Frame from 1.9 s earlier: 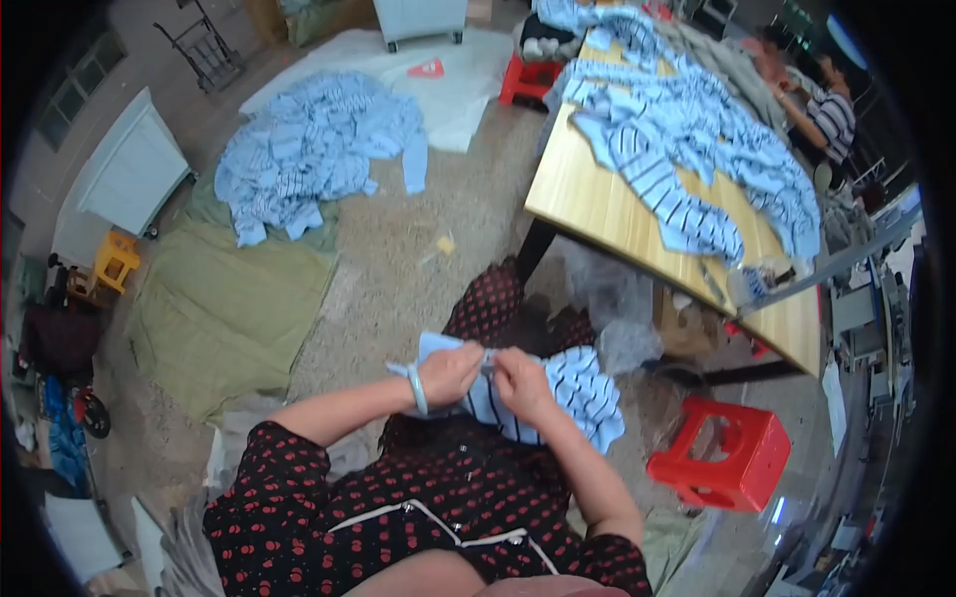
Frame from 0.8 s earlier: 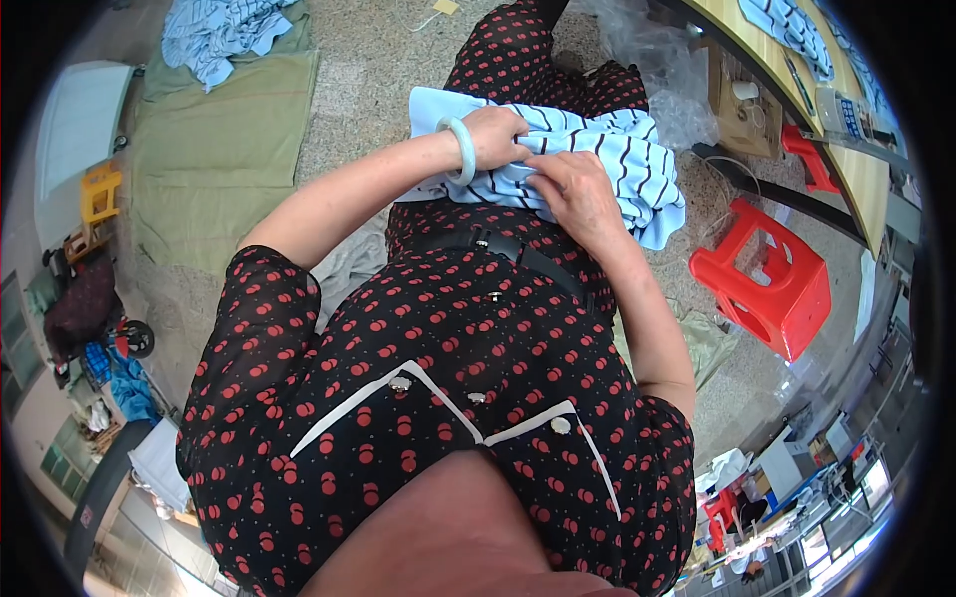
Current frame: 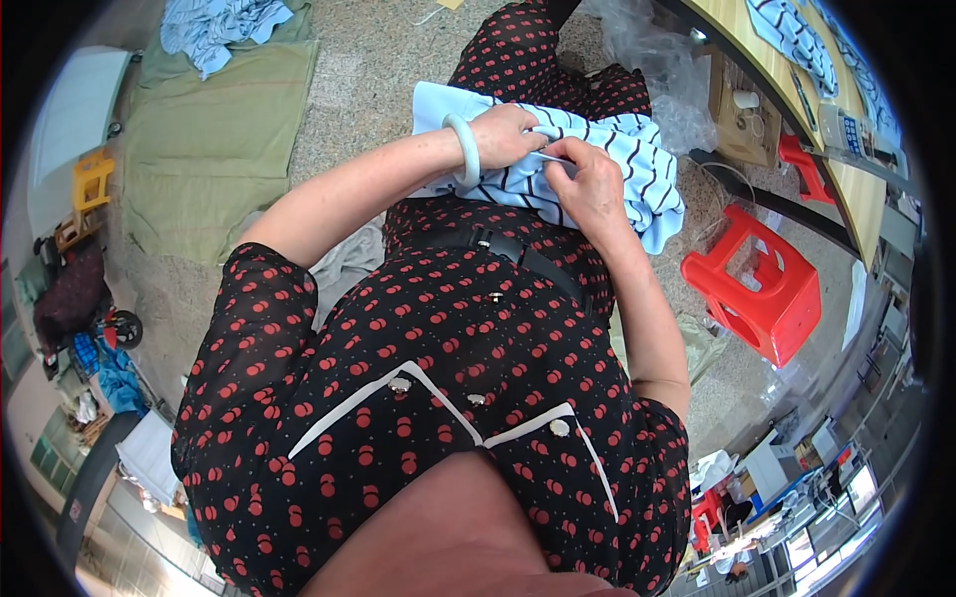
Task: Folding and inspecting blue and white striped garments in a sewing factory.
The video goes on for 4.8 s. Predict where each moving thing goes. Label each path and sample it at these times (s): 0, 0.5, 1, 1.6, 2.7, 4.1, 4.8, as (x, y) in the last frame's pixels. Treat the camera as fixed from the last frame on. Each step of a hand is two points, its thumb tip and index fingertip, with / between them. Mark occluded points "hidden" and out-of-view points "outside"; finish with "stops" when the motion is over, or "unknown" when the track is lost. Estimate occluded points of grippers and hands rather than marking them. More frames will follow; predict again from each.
blue striped buttoned garment: (568, 146) (562, 142) (558, 143) (560, 156) (580, 160) (550, 148) (541, 148)
left hand: (545, 143)/(530, 147) (544, 144)/(529, 143) (539, 146)/(531, 139) (529, 152)/(513, 151) (534, 178)/(534, 170) (546, 162)/(533, 160) (542, 169)/(534, 155)
right hand: (555, 165)/(553, 154) (560, 157)/(562, 146) (558, 155)/(557, 148) (554, 162)/(548, 151) (548, 191)/(545, 182) (563, 171)/(556, 167) (561, 169)/(557, 166)

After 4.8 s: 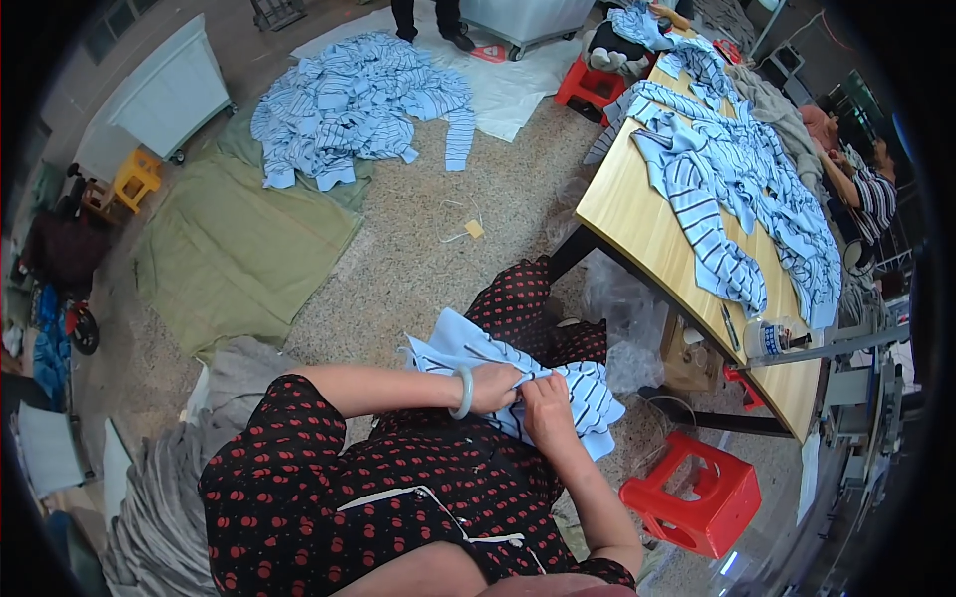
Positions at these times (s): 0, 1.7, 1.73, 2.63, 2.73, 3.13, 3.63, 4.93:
left hand: (514, 398)/(510, 387) (503, 385)/(500, 390) (503, 385)/(499, 390) (523, 379)/(522, 379) (524, 380)/(518, 381) (524, 376)/(515, 382) (521, 390)/(516, 386) (514, 373)/(516, 380)
right hand: (528, 400)/(526, 398) (528, 400)/(524, 389) (528, 402)/(523, 391) (534, 399)/(531, 389) (534, 398)/(531, 389) (537, 392)/(533, 387) (534, 395)/(527, 387) (530, 381)/(525, 370)

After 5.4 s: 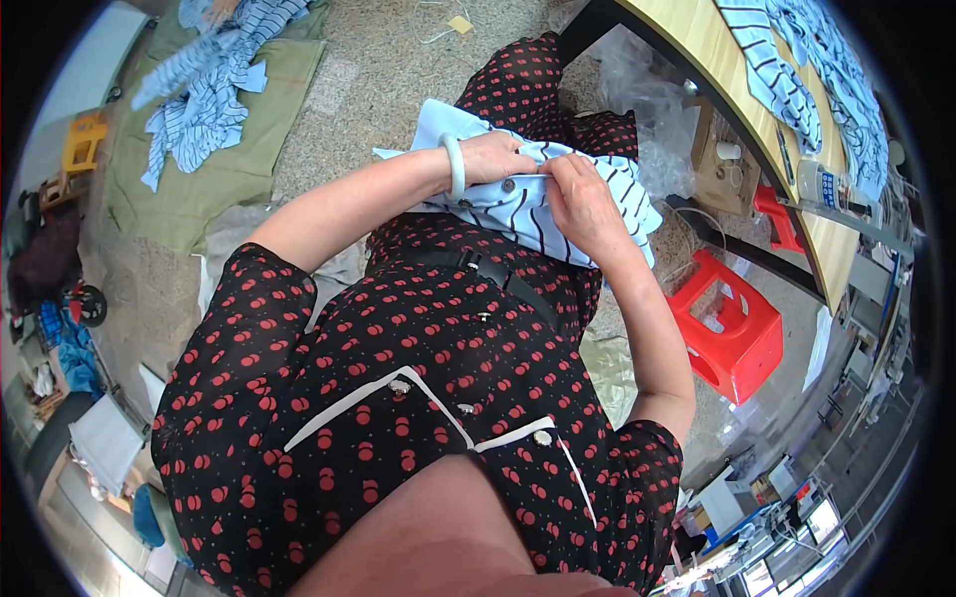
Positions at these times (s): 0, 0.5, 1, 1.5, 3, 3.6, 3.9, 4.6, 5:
blue striped buttoned garment: (538, 194) (529, 191) (526, 188) (521, 178) (526, 190) (536, 190) (537, 189) (533, 194) (538, 183)
left hand: (538, 170)/(533, 181) (539, 176)/(530, 178) (538, 195)/(535, 185) (523, 187)/(518, 181) (514, 199)/(515, 207) (537, 184)/(539, 193) (532, 194)/(533, 196) (535, 187)/(530, 194) (538, 171)/(525, 178)
right hand: (554, 182)/(551, 173) (558, 185)/(552, 176) (549, 184)/(544, 181) (545, 187)/(544, 188) (534, 187)/(528, 179) (561, 198)/(553, 185) (558, 216)/(553, 205) (557, 207)/(551, 196) (554, 190)/(550, 183)

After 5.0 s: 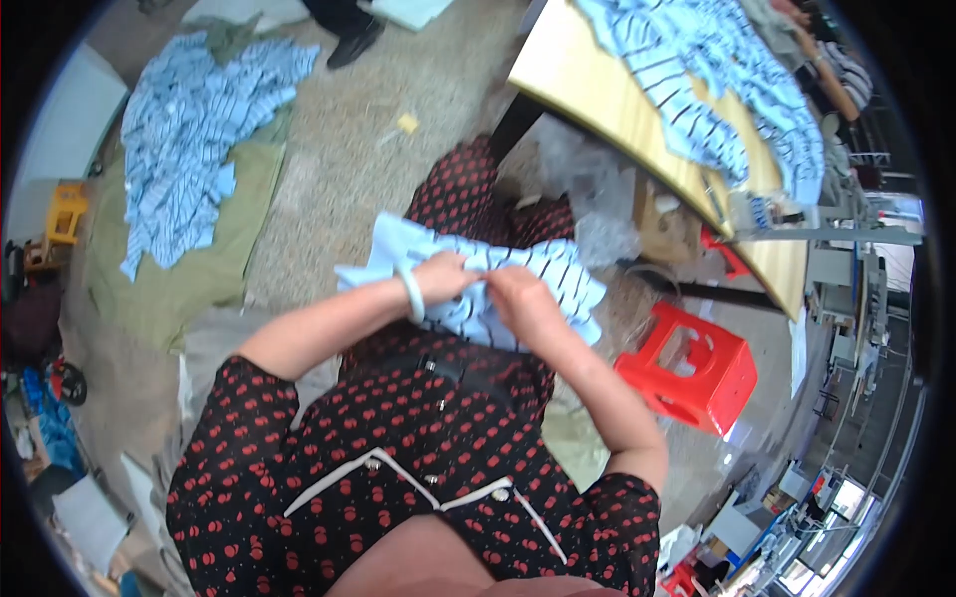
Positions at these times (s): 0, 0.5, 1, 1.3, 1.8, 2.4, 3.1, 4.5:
blue striped buttoned garment: (481, 287) (482, 295) (478, 284) (476, 294) (476, 290) (470, 294) (474, 297) (108, 110)
left hand: (480, 276)/(470, 283) (483, 291)/(470, 286) (480, 283)/(471, 279) (473, 288)/(469, 285) (469, 280)/(464, 275) (457, 279)/(464, 272) (455, 287)/(462, 288) (303, 165)/(300, 166)
right hand: (495, 292)/(491, 286) (495, 295)/(487, 288) (495, 287)/(486, 280) (491, 295)/(484, 287) (491, 287)/(484, 279) (485, 288)/(477, 276) (483, 284)/(482, 272) (668, 180)/(669, 176)

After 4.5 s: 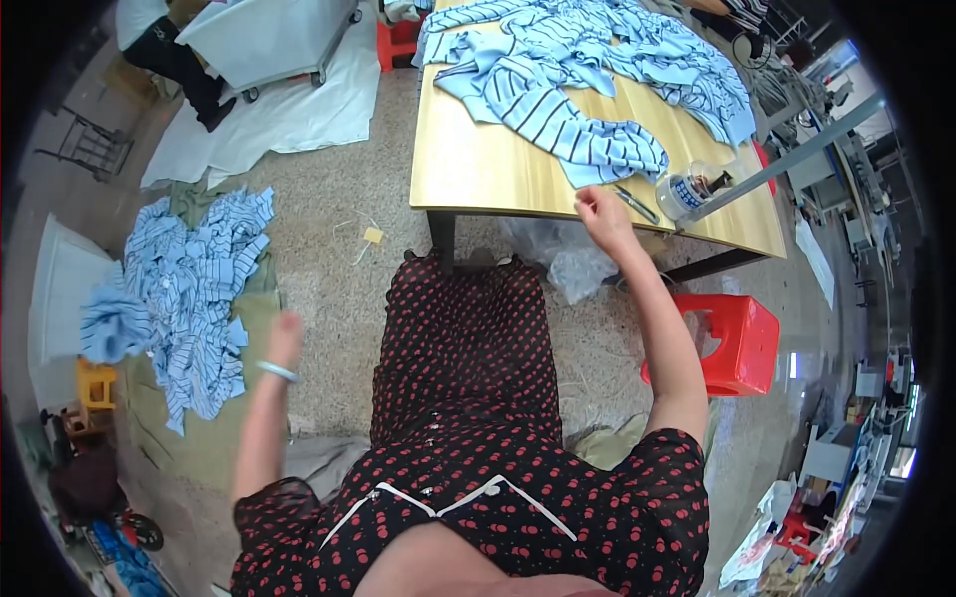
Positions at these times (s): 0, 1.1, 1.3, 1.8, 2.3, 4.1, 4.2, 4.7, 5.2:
blue striped long-sleeved garment: (538, 116) (532, 114) (525, 94) (467, 100) (449, 192) (342, 324) (368, 338) (428, 357) (416, 353)
small metal thread snips: (635, 204) (626, 205) (642, 206) (646, 183) (476, 181) (540, 339) (554, 361) (568, 379) (516, 345)
left hand: (288, 320)/(287, 320) (468, 74)/(455, 78) (447, 27)/(446, 34) (342, 132)/(365, 126) (486, 342)/(477, 340) unknown
right hand: (579, 206)/(580, 200) (628, 213)/(633, 208) (638, 207)/(642, 205) (625, 185)/(632, 186) (471, 192)/(476, 163) (521, 367)/(505, 363) (537, 386)/(519, 382) (556, 402)/(550, 396) (457, 362)/(443, 321)

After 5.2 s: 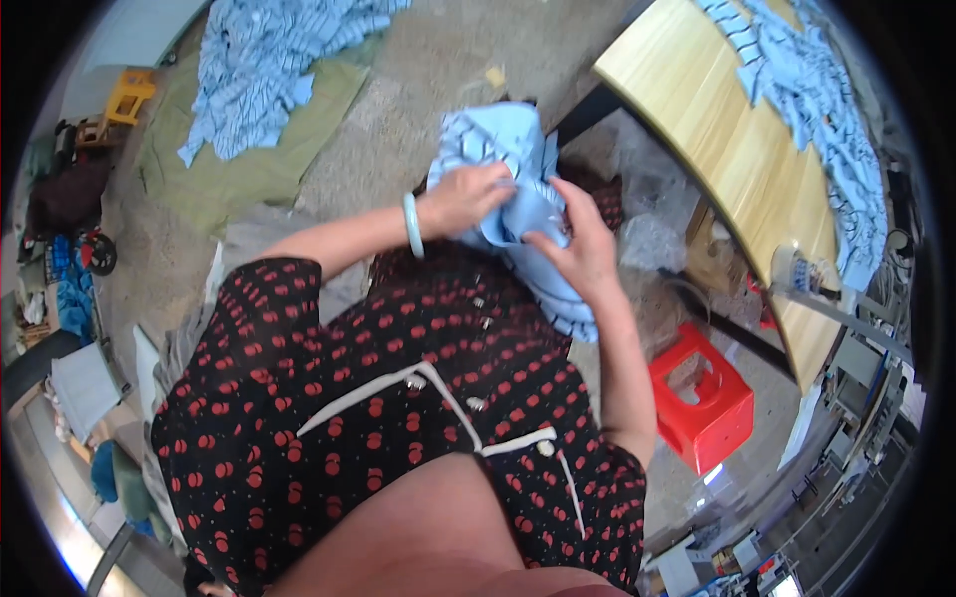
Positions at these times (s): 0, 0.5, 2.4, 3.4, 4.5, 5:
blue striped long-sleeved garment: (508, 201) (506, 182) (489, 206) (466, 219) (543, 157) (593, 141)
small metal thread snips: (610, 265) (592, 192) (453, 257) (326, 310) hidden (714, 233)
left hand: (504, 202)/(503, 193) (551, 209)/(550, 199) unknown
right hand: (539, 239)/(557, 193) (595, 190)/(593, 167) (414, 300)/(421, 304) (310, 368)/(313, 347) (490, 225)/(467, 208) (694, 212)/(684, 207)

